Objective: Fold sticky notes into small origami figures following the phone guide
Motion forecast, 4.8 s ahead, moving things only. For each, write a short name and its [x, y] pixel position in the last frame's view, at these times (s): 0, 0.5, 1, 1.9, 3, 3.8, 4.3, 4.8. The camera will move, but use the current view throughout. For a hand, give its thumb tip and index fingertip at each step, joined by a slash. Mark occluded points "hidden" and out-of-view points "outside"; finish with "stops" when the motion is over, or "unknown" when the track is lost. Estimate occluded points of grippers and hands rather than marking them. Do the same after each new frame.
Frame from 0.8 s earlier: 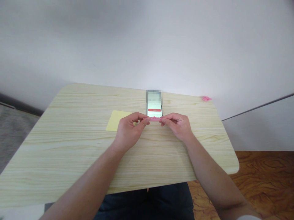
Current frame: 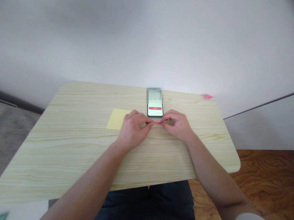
pink origami figure: [157, 123] [159, 125] [158, 126] [159, 127] [185, 117] [209, 101] [210, 100] [211, 99]
right hand: [164, 124]/[161, 123] [163, 126]/[163, 126] [159, 127]/[158, 126] [162, 126]/[162, 123] [192, 119]/[188, 118] [213, 103]/[211, 102] [215, 104]/[213, 100] [212, 104]/[211, 101]

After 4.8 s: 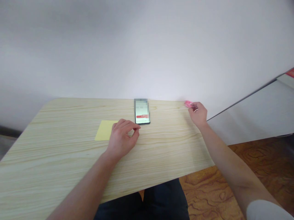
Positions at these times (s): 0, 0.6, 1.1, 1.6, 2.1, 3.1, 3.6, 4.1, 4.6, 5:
yellow sticky note sheet: [107, 130] [107, 130] [107, 130] [113, 131] [112, 131] [111, 131] [108, 123] [135, 154] [140, 161] [142, 163]
left hand: [137, 129]/[140, 129] [115, 138]/[116, 127] [114, 138]/[114, 136] [114, 136]/[115, 136] [115, 136]/[115, 136] [114, 135]/[115, 135] [102, 127]/[103, 125] [128, 158]/[134, 155] [136, 168]/[141, 166] [135, 170]/[140, 163]
right hand: [191, 109]/[190, 106] [153, 137]/[151, 136] [125, 139]/[125, 135] [125, 137]/[126, 135] [123, 134]/[126, 135] [123, 135]/[126, 134] [124, 135]/[126, 130] [149, 148]/[143, 142] [154, 171]/[151, 165] [158, 166]/[153, 168]

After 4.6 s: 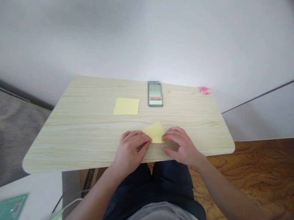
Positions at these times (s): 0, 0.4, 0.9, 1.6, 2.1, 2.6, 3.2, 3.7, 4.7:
left hand: [148, 142]/[153, 141] [147, 144]/[151, 139] [149, 141]/[153, 141] [147, 142]/[150, 134] [150, 139]/[150, 131] [149, 140]/[148, 131] [149, 139]/[148, 132] [150, 142]/[152, 137] [151, 142]/[155, 139]
right hand: [164, 147]/[162, 141] [168, 144]/[164, 145] [171, 141]/[166, 141] [164, 136]/[161, 129] [165, 135]/[161, 130] [165, 135]/[161, 130] [164, 134]/[161, 129] [164, 134]/[161, 129] [167, 133]/[165, 126]

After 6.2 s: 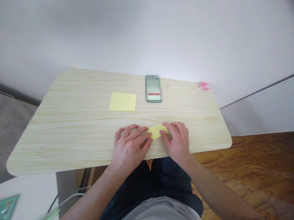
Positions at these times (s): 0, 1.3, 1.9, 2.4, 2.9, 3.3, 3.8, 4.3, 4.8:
yellow sticky note sheet: [157, 131] [158, 131] [157, 131] [157, 132] [158, 132] [158, 132] [158, 131] [163, 130] [161, 128]
left hand: [150, 138]/[152, 135] [150, 138]/[152, 135] [149, 139]/[152, 135] [152, 141]/[153, 136] [151, 140]/[153, 137] [151, 138]/[153, 136] [153, 138]/[154, 135] [156, 136]/[156, 131] [152, 128]/[153, 129]
right hand: [163, 132]/[163, 124] [166, 133]/[167, 124] [169, 132]/[169, 123] [167, 133]/[163, 126] [167, 133]/[163, 126] [165, 138]/[162, 132] [165, 140]/[162, 131] [167, 130]/[164, 129] [164, 123]/[161, 123]

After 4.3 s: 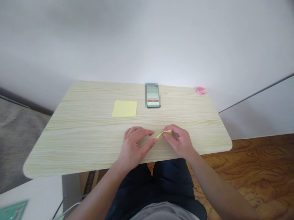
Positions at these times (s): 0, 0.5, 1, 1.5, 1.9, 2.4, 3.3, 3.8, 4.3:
yellow sticky note sheet: [161, 134] [160, 132] [158, 134] [158, 132] [159, 135] [156, 130] [156, 132] [157, 135] [157, 135]
left hand: [155, 139]/[154, 135] [151, 132]/[152, 134] [153, 131]/[151, 122] [150, 129]/[150, 125] [152, 130]/[152, 129] [147, 128]/[149, 126] [154, 139]/[156, 140] [154, 141]/[156, 143] [152, 141]/[155, 137]
right hand: [164, 134]/[162, 133] [161, 128]/[159, 128] [159, 130]/[157, 125] [160, 126]/[160, 124] [159, 128]/[159, 128] [161, 129]/[161, 120] [167, 136]/[164, 134] [166, 142]/[162, 140] [165, 140]/[161, 139]

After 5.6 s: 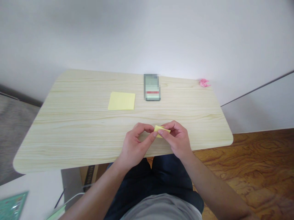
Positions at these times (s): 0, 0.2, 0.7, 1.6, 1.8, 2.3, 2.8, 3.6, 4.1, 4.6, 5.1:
yellow sticky note sheet: [161, 130] [160, 131] [160, 138] [159, 135] [159, 135] [160, 133] [160, 134] [160, 132] [160, 129] [159, 128] [159, 127]
left hand: [156, 133]/[155, 131] [155, 133]/[155, 133] [156, 135]/[155, 137] [156, 134]/[154, 136] [156, 134]/[153, 137] [155, 132]/[153, 133] [155, 132]/[151, 134] [156, 130]/[152, 136] [158, 129]/[155, 137] [157, 128]/[151, 137] [155, 128]/[152, 135]
right hand: [160, 131]/[164, 131] [160, 131]/[164, 131] [161, 133]/[160, 134] [163, 131]/[162, 130] [163, 131]/[162, 131] [164, 129]/[164, 129] [164, 130]/[163, 129] [165, 126]/[164, 127] [165, 124]/[164, 128] [163, 123]/[163, 130] [163, 122]/[160, 124]

